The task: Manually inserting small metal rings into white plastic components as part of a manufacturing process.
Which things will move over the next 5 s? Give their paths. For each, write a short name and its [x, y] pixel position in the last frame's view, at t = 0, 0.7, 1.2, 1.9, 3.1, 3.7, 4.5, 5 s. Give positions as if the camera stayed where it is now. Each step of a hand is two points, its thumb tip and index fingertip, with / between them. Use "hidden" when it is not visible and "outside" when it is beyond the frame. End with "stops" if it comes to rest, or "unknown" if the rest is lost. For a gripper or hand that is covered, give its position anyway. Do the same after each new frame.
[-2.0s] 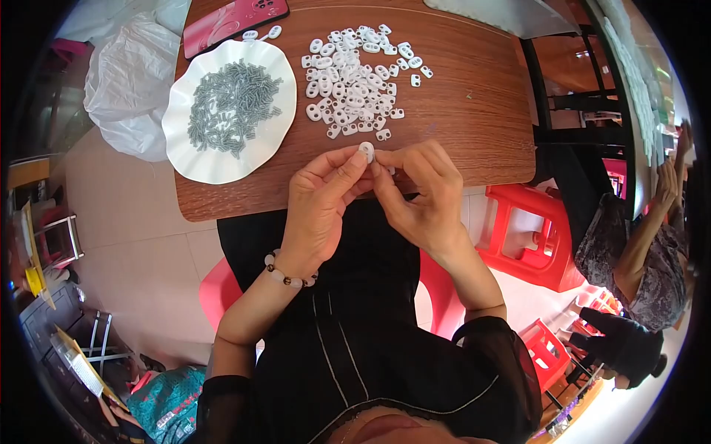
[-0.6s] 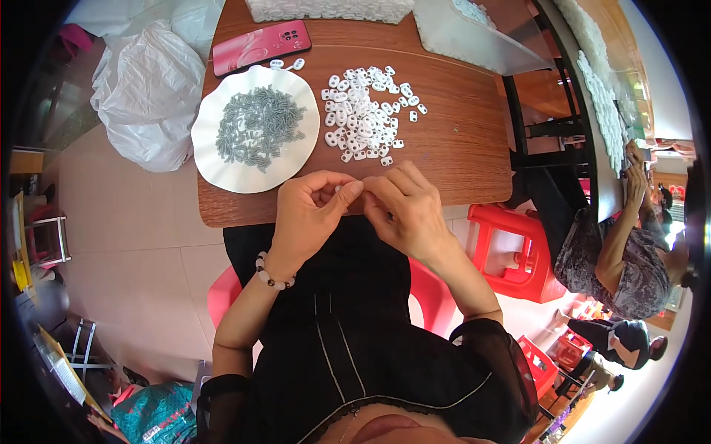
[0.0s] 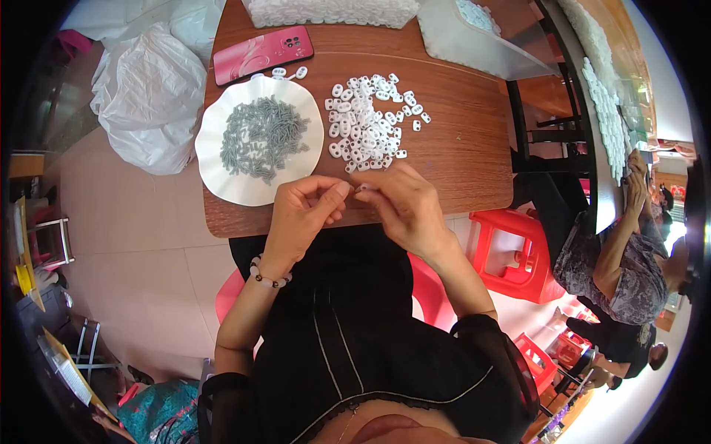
white oval plastic shell: hidden hidden hidden hidden [327, 191] [324, 206] hidden hidden
white two-hole plastic insert: [362, 189] [371, 202] [367, 204] [364, 204] [381, 179] hidden hidden hidden
small metal spring: [353, 186] [356, 197] [359, 205] hidden hidden [345, 179] hidden hidden
left hand: [347, 189]/[350, 191] [350, 205]/[358, 203] [353, 208]/[355, 204] [357, 208]/[356, 203] [326, 191]/[332, 183] [318, 201]/[326, 202] [325, 206]/[332, 203] [316, 210]/[323, 210]
right hand: [369, 197]/[363, 186] [374, 207]/[370, 197] [373, 210]/[371, 201] [370, 208]/[367, 201] [386, 183]/[381, 179] [359, 186]/[357, 180] [338, 165]/[330, 156] [342, 163]/[342, 157]

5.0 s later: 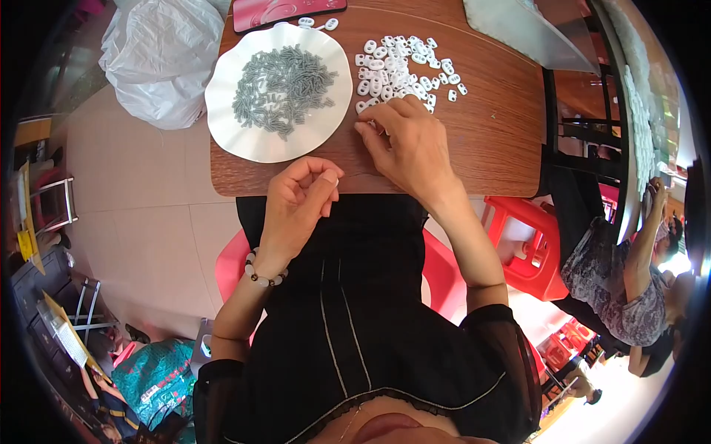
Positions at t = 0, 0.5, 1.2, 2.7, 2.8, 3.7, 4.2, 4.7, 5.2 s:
left hand: [334, 174]/[341, 175] [191, 118]/[205, 141] [219, 94]/[227, 112] [222, 94]/[229, 109] [223, 95]/[229, 111] [227, 97]/[228, 117] [231, 98]/[224, 125] [225, 99]/[221, 131] [204, 133]/[223, 148]
right hand: [367, 126]/[368, 119] [371, 102]/[371, 97] [363, 104]/[359, 96] [357, 156]/[343, 125] [358, 150]/[344, 120] [368, 139]/[349, 107] [387, 157]/[368, 129] [381, 137]/[372, 128] [383, 124]/[386, 119]

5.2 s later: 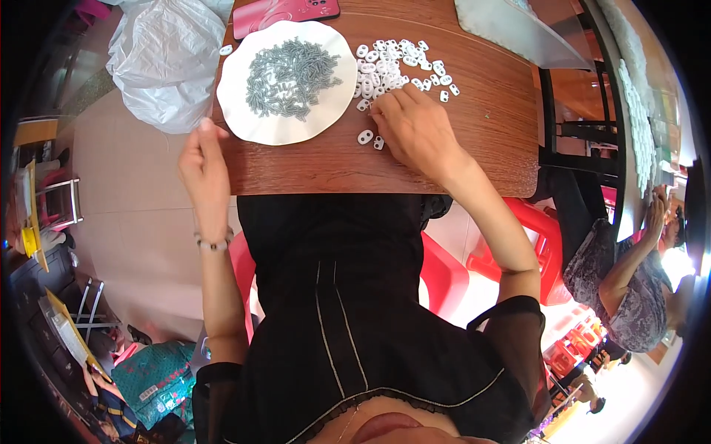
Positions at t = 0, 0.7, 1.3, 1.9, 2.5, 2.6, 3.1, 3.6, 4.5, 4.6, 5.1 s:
white oval plastic shell: hidden hidden [344, 185] [352, 191] [350, 191] [350, 191] [351, 193] [358, 191] [369, 187] [370, 185] [366, 181]
white two-hole plastic insert: hidden hidden [398, 175] [396, 183] [391, 185] [391, 185] [388, 186] [390, 179] [408, 173] [408, 175] [397, 187]
small metal spring: hidden hidden [381, 176] [387, 182] hidden hidden hidden [383, 178] [397, 174] [399, 177] [389, 183]
left hand: [216, 121]/[232, 137] [382, 183]/[383, 198] [371, 177]/[374, 178] [380, 181]/[380, 186] [378, 183]/[378, 187] [378, 183]/[378, 187] [380, 183]/[381, 187] [362, 169]/[379, 180] [360, 180]/[379, 175] [361, 185]/[375, 179] [356, 183]/[366, 178]
right hand: [384, 116]/[387, 111] [400, 187]/[407, 186] [398, 182]/[397, 161] [401, 185]/[399, 168] [396, 189]/[398, 173] [396, 187]/[399, 174] [393, 186]/[396, 179] [398, 180]/[397, 170] [415, 172]/[409, 158] [416, 175]/[409, 163] [407, 182]/[399, 186]

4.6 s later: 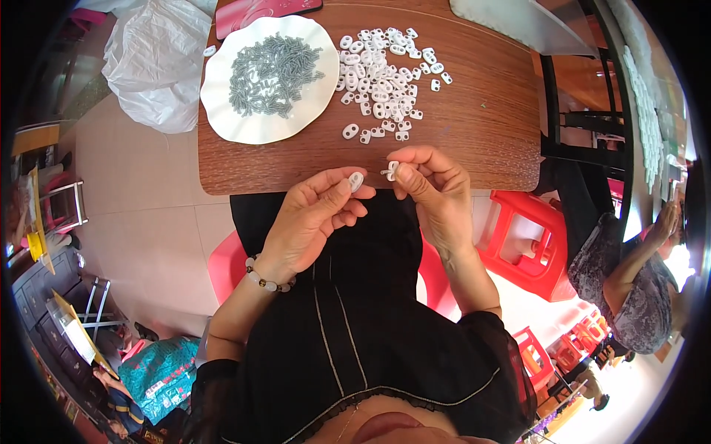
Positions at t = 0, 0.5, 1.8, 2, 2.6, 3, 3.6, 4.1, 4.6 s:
white oval plastic shell: [355, 181] [351, 177] [353, 178] [354, 179] [357, 181] [360, 182] [376, 196] [383, 204] [387, 214]
white two-hole plastic insert: [393, 170] [383, 182] [373, 187] [374, 188] [368, 188] [367, 190] [383, 202] [388, 209] hidden
small metal spring: [383, 172] [374, 179] [365, 182] [366, 183] hidden hidden hidden hidden hidden
left hand: [344, 182]/[362, 174] [339, 180]/[352, 173] [340, 183]/[353, 175] [341, 183]/[354, 175] [349, 189]/[358, 179] [352, 192]/[361, 179] [364, 200]/[374, 193] [369, 208]/[381, 205] [372, 218]/[386, 209]
right hand: [401, 170]/[394, 157] [393, 177]/[385, 182] [380, 180]/[381, 184] [381, 181]/[382, 185] [376, 183]/[374, 186] [378, 192]/[377, 188] [394, 207]/[356, 180] [391, 212]/[362, 190] [391, 226]/[364, 205]

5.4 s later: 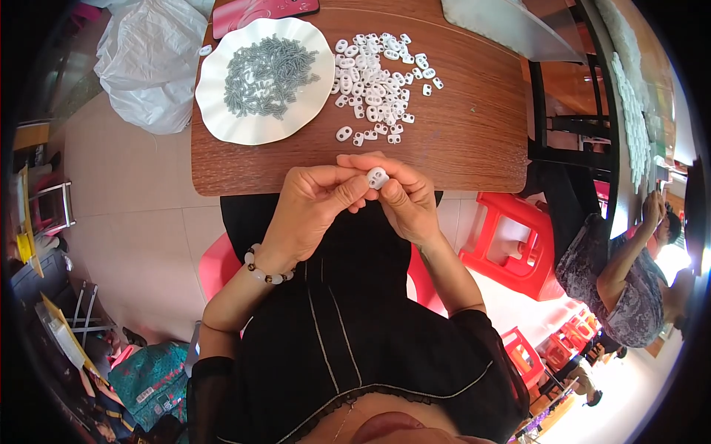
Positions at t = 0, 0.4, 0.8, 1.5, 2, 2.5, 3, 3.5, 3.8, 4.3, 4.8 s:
white oval plastic shell: [377, 178] [383, 174] [386, 173] [392, 163] [410, 147] [420, 145] [428, 110] [411, 105] [414, 126] [408, 140] [410, 149]
left hand: [366, 182]/[376, 179] [375, 175]/[383, 176] [377, 177]/[384, 175] [381, 163]/[389, 165] [402, 145]/[406, 148] [410, 141]/[413, 150] [408, 111]/[410, 125] [392, 106]/[400, 117] [398, 125]/[407, 129] [396, 143]/[403, 145] [397, 152]/[405, 153]
right hand: [394, 183]/[355, 160] [404, 180]/[363, 153] [400, 175]/[366, 164] [414, 168]/[373, 139] [432, 153]/[397, 125] [435, 153]/[411, 121] [446, 119]/[414, 98] [433, 115]/[397, 94] [440, 132]/[398, 106] [429, 147]/[388, 122] [428, 157]/[392, 128]

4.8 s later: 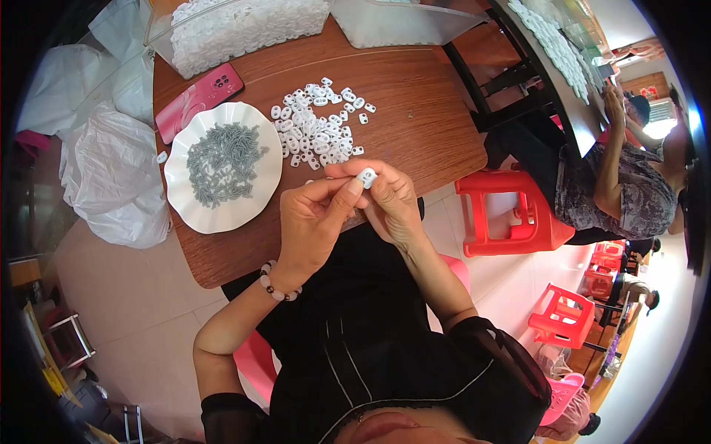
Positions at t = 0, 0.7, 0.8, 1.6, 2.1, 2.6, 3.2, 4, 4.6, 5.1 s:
white oval plastic shell: [367, 178] [405, 122] [432, 28] hidden hidden hidden hidden hidden hidden hidden
white two-hole plastic insert: [358, 150] [358, 150] [358, 150] [357, 149] hidden hidden [337, 214] hidden hidden hidden
small metal spring: hidden hidden hidden hidden hidden hidden hidden hidden [234, 165] [298, 190]
left hand: [357, 186]/[365, 183] [349, 194]/[359, 204] [335, 198]/[345, 212] [326, 204]/[334, 220] [330, 207]/[336, 212] [339, 214]/[334, 206] [216, 184]/[211, 175] [209, 150]/[216, 149] [230, 171]/[231, 167] [294, 199]/[294, 192]
right hand: [384, 177]/[344, 167] [417, 117]/[388, 105] [436, 28]/[418, 25] [366, 152]/[366, 142] [358, 164]/[361, 159] [349, 211]/[339, 209] [349, 209]/[342, 210] [282, 165]/[272, 164] [239, 164]/[244, 174] [308, 193]/[304, 196]

